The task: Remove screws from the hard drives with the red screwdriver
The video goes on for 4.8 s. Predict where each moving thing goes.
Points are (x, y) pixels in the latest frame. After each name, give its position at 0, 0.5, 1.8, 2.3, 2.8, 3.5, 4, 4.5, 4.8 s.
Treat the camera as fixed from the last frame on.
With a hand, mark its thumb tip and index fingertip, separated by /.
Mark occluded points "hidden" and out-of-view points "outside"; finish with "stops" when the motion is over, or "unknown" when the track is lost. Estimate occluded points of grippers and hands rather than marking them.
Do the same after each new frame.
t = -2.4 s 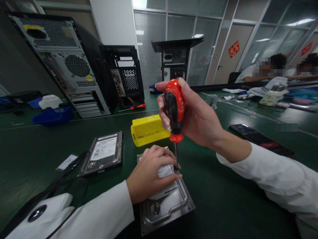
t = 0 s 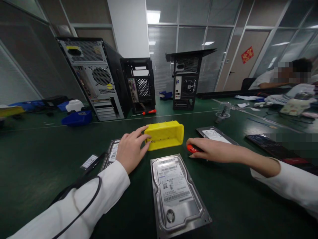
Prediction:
red and black screwdriver: (193, 149) (190, 149) hidden hidden hidden hidden hidden (204, 153) (204, 153)
left hand: (148, 142)/(150, 139) (148, 142)/(151, 139) (149, 144)/(153, 138) (149, 144)/(154, 134) (156, 149)/(163, 143) (157, 155)/(158, 156) (160, 170)/(158, 161) (155, 198)/(162, 192) (156, 191)/(161, 189)
right hand: (191, 155)/(190, 150) (189, 155)/(186, 148) (168, 145)/(168, 138) unknown

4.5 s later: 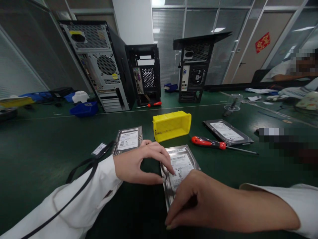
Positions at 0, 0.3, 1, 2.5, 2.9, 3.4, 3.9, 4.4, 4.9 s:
left hand: (167, 183)/(174, 178) (167, 177)/(172, 176) (167, 177)/(172, 176) (168, 176)/(170, 174) (166, 203)/(172, 189) outside/(173, 206) outside/(173, 207) outside/(173, 208) (170, 238)/(172, 209)
right hand: (170, 231)/(162, 227) (168, 226)/(162, 223) (174, 226)/(164, 226) (168, 216)/(161, 217) (172, 223)/(164, 224) (174, 224)/(169, 229) (176, 225)/(166, 223) (178, 219)/(165, 212) (187, 229)/(168, 217)

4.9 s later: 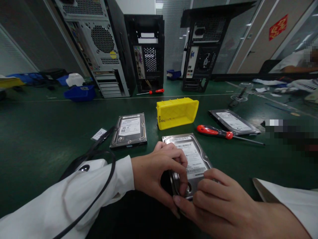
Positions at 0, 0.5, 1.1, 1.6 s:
left hand: (179, 223)/(180, 195) (181, 221)/(178, 193) (181, 216)/(180, 198) (182, 223)/(179, 197)
right hand: (201, 216)/(177, 203) (205, 222)/(177, 205) (214, 225)/(181, 213) (211, 201)/(190, 186)

